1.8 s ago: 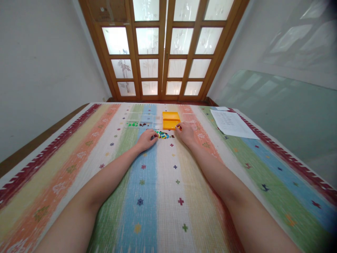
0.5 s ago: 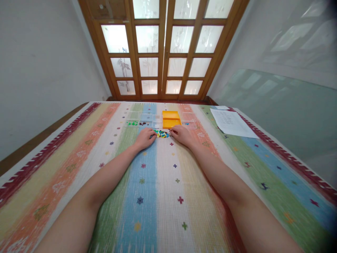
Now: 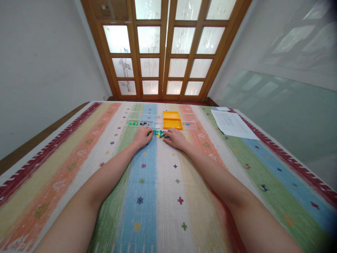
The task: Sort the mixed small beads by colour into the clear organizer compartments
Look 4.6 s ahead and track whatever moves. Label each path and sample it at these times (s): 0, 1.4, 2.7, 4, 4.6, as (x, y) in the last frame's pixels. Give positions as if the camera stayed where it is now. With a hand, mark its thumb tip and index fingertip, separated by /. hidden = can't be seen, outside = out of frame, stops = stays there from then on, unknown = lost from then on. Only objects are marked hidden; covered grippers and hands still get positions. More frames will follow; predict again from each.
pile of mixed coloured beads: (160, 134) (158, 134) (152, 133) (151, 133) (156, 133)
right hand: (164, 140)/(164, 137) (169, 130)/(169, 129) (156, 136)/(153, 136) (154, 137)/(154, 138) (163, 129)/(160, 125)

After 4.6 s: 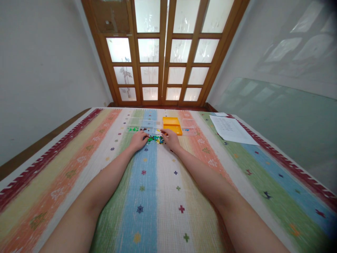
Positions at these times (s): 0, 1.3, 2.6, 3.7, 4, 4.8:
left hand: (148, 138)/(149, 138) (149, 141)/(151, 142) (141, 131)/(143, 128) (148, 141)/(151, 137) (149, 140)/(151, 138) (139, 129)/(141, 129)

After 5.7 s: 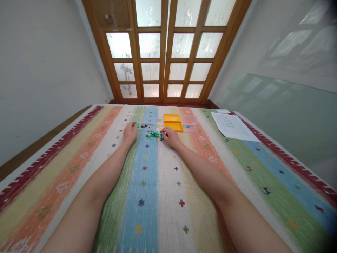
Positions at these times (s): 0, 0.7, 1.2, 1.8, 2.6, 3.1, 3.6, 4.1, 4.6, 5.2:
pile of mixed coloured beads: (155, 135) (155, 135) (155, 135) (160, 136) (166, 139) stops
left hand: (135, 126)/(137, 123) (153, 136)/(153, 133) (154, 138)/(156, 133) (157, 143)/(161, 134) (154, 140)/(158, 135) (154, 140)/(159, 136) (154, 139)/(158, 136) (151, 136)/(155, 135) (151, 136)/(155, 135) (157, 141)/(161, 140)
right hand: (163, 133)/(160, 134) (162, 133)/(160, 134) (163, 132)/(161, 133) (165, 132)/(160, 132) (165, 130)/(162, 130) (167, 128)/(164, 130) (171, 135)/(171, 136) (172, 141)/(170, 140) (172, 143)/(170, 142) (169, 145)/(169, 143)

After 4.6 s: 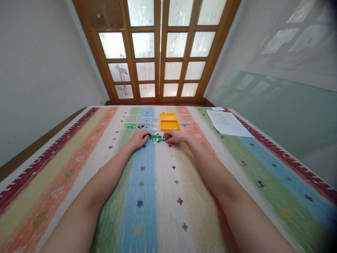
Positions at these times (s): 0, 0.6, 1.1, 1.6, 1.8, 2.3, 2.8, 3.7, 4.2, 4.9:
left hand: (148, 136)/(152, 135) (154, 140)/(158, 139) (159, 145)/(162, 145) (159, 145)/(163, 145) (153, 139)/(156, 139) (154, 142)/(157, 142) (153, 141)/(156, 142) (154, 139)/(155, 140) (149, 134)/(152, 134) (149, 130)/(153, 127)
right hand: (169, 142)/(167, 141) (167, 144)/(166, 142) (180, 123)/(180, 123) (177, 126)/(174, 126) (169, 131)/(167, 131) (163, 144)/(164, 144) (165, 138)/(165, 139) (188, 121)/(189, 123) (178, 125)/(178, 127) (173, 130)/(172, 131)

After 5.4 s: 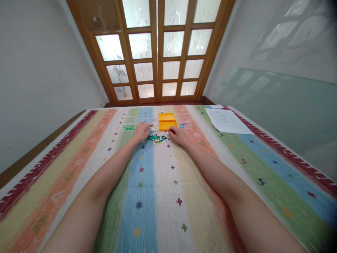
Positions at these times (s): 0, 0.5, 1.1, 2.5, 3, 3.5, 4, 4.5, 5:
left hand: (149, 129)/(153, 127) (153, 134)/(155, 134) (154, 141)/(155, 141) (154, 140)/(155, 141) (150, 136)/(152, 137) (149, 132)/(150, 132) (148, 130)/(151, 128) (149, 131)/(153, 125) (151, 133)/(154, 132)

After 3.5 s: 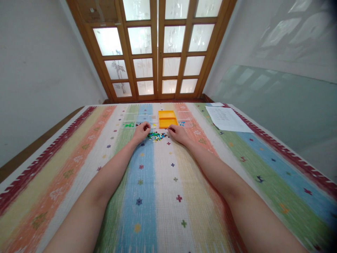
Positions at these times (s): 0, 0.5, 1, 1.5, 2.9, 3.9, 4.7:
left hand: (149, 130)/(150, 129) (148, 127)/(151, 125) (149, 128)/(153, 122) (151, 131)/(154, 130) (151, 127)/(152, 127) (147, 126)/(151, 123) (147, 129)/(151, 128)
right hand: (169, 130)/(168, 131) (169, 130)/(168, 132) (169, 130)/(168, 132) (169, 130)/(168, 132) (169, 131)/(167, 132) (169, 131)/(168, 133) (162, 140)/(160, 140)

